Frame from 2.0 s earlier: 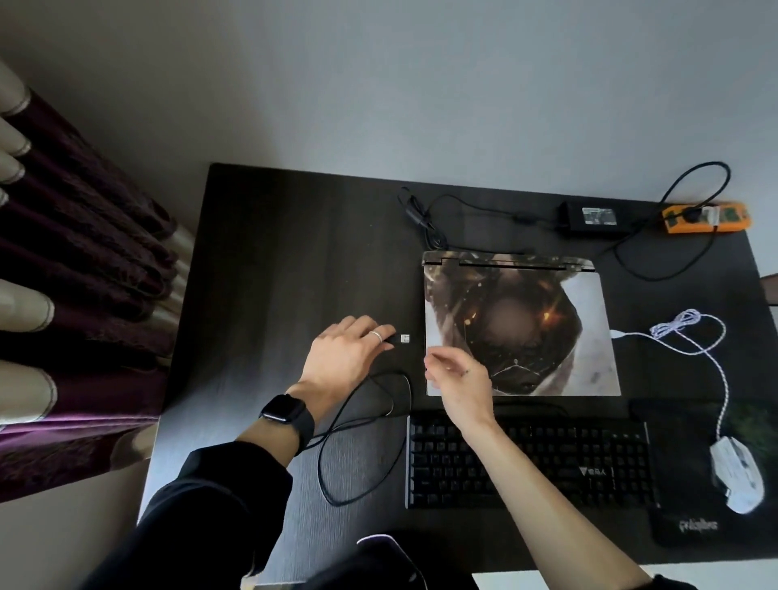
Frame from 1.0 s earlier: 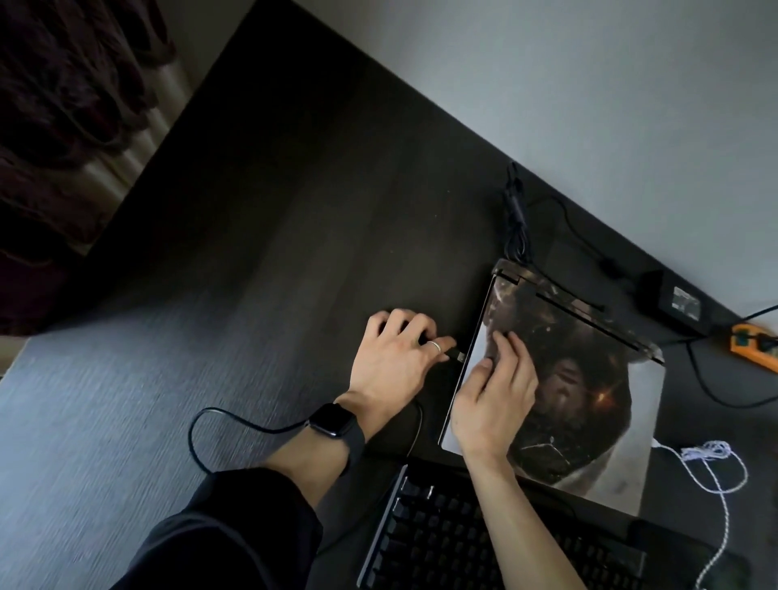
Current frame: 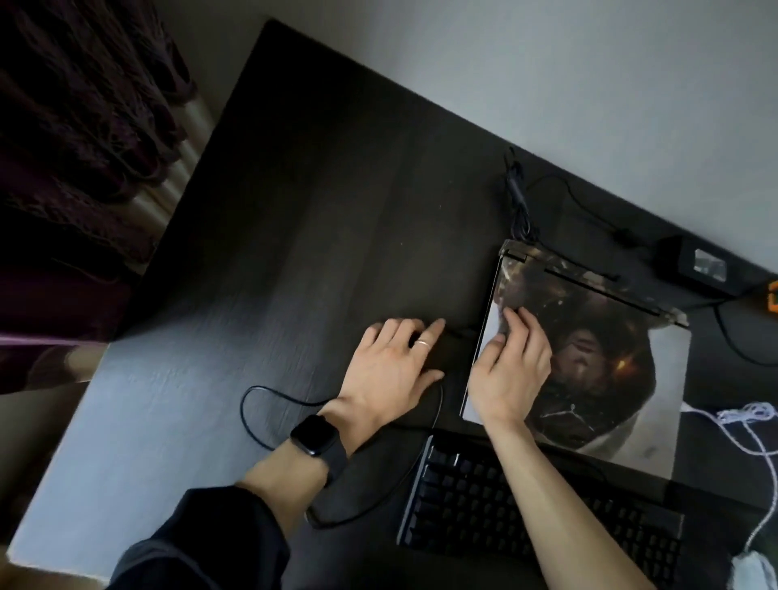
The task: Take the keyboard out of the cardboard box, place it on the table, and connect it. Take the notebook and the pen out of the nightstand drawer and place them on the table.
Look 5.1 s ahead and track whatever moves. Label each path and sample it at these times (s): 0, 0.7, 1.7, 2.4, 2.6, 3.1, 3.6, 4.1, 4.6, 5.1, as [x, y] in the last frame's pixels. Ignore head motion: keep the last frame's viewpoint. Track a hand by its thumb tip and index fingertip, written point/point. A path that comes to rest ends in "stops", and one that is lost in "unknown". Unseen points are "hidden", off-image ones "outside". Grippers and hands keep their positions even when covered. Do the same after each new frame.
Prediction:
black keyboard USB cable: [340, 420] [388, 307] [405, 318] [405, 318] [405, 318] [405, 318] [405, 318] hidden hidden hidden
black keyboard: [539, 526] [539, 526] [584, 566] outside outside outside outside hidden hidden hidden
left hand: [440, 370]/[435, 318] [314, 286]/[371, 250] [458, 508]/[438, 444] [456, 576]/[457, 491] [451, 571]/[456, 490] [462, 577]/[459, 498] outside outside unknown
right hand: [501, 341]/[508, 314] [447, 496]/[471, 465] outside/[560, 566] outside outside outside outside outside unknown

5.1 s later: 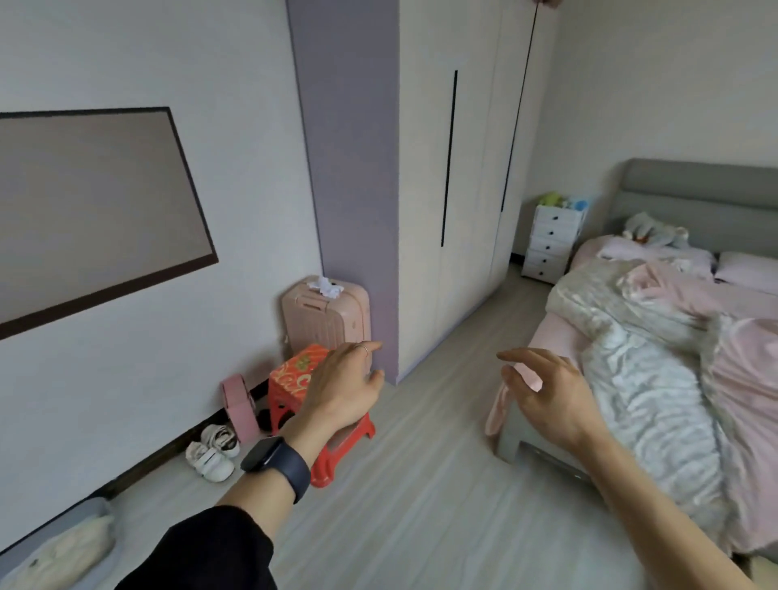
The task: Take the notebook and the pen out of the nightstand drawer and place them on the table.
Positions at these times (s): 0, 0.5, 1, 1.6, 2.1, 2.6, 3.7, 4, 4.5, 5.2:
left hand: [378, 367]/[380, 340] [421, 264]/[422, 254] [438, 217]/[441, 214] [497, 183]/[501, 181] [525, 178]/[528, 176] [546, 184]/[548, 183] [559, 199]/[557, 204] [556, 209]/[554, 213] [556, 217]/[556, 220] [551, 221]/[552, 221]
right hand: [507, 373]/[498, 359] [489, 269]/[484, 263] [485, 222]/[482, 220] [530, 188]/[529, 187] [553, 178]/[552, 177] [569, 187]/[569, 186] [573, 201]/[575, 205] [571, 210]/[574, 208] stops

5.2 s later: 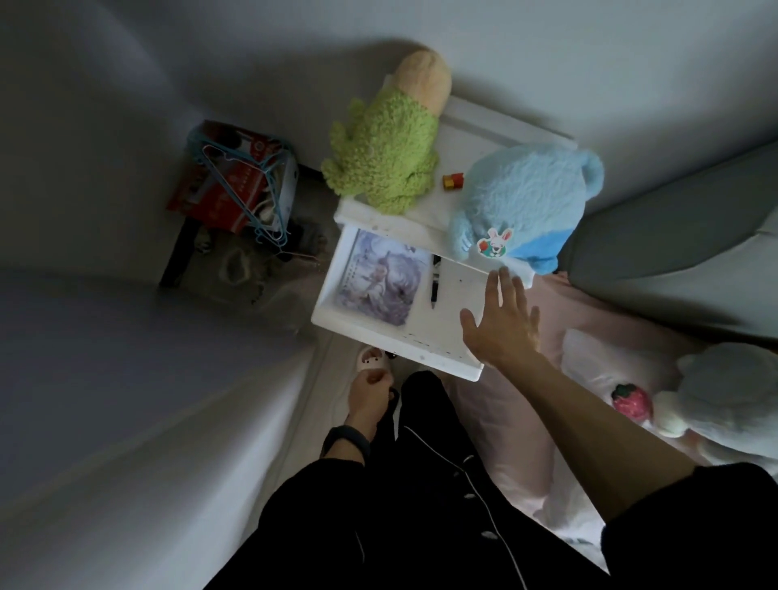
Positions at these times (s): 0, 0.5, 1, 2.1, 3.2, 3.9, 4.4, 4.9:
white nightstand drawer: [405, 304] [414, 308] [414, 308] [414, 308] [414, 308] [426, 278] [428, 264] [428, 264]
purple illustrated notebook: [382, 280] [382, 280] [388, 280] [390, 280] [310, 405] [319, 417] [340, 426] [316, 575]
black pen: [435, 281] [435, 281] [427, 285] [433, 291] [412, 388] [430, 303] [450, 320] [390, 479]
left hand: [391, 377]/[394, 377] [389, 289]/[378, 281] [396, 285]/[368, 258] [393, 268]/[365, 265] [305, 410]/[291, 411] [307, 428]/[300, 432] [333, 441]/[326, 442] outside
right hand: [465, 310]/[497, 271] [438, 310]/[448, 300] [431, 291]/[438, 286] [436, 296]/[446, 293] [403, 383]/[404, 396] [420, 303]/[417, 307] [439, 313]/[438, 325] [383, 474]/[387, 484]

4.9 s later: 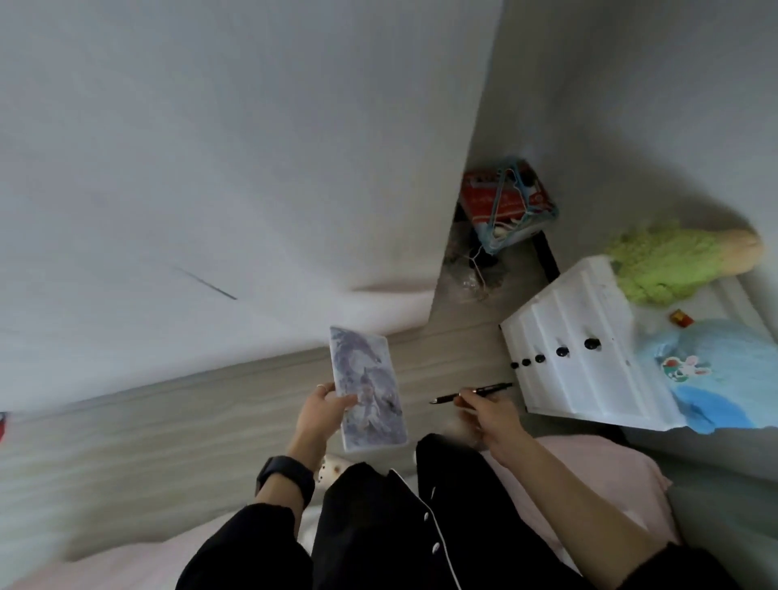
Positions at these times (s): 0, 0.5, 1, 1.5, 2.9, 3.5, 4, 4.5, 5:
purple illustrated notebook: [368, 389] [128, 495] outside outside outside outside outside hidden hidden
black pen: [472, 393] [214, 431] [23, 477] outside outside outside outside hidden hidden
left hand: [359, 400]/[347, 391] [109, 539]/[90, 505] outside outside outside outside unknown
right hand: [461, 391]/[459, 398] [206, 434]/[214, 442] [14, 483]/[26, 486] outside outside outside outside unknown

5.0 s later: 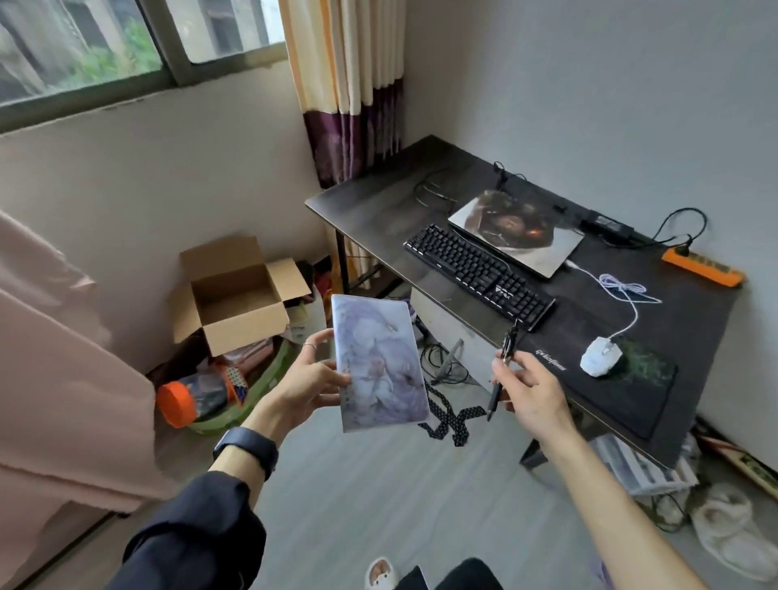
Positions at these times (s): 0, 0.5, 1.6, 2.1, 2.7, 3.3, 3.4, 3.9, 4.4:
purple illustrated notebook: [379, 362] [359, 251] [392, 205] [380, 215] [379, 217] [379, 219] [379, 219] [379, 220] [377, 210]
black pen: [502, 371] [452, 260] [406, 224] [403, 227] [398, 227] stops
left hand: [350, 384]/[341, 331] [338, 253]/[337, 227] [381, 187]/[387, 186] [359, 194]/[371, 194] [360, 198]/[367, 198] [359, 203]/[365, 200] [358, 204]/[365, 200] [358, 204]/[365, 200] [382, 210]/[390, 202]
right hand: [492, 359]/[492, 361] [446, 246]/[445, 250] [406, 208]/[408, 215] [399, 216]/[404, 221] [396, 218]/[402, 223] [396, 219]/[402, 223] [396, 220]/[402, 223] [395, 217]/[402, 223] [410, 219]/[418, 221]

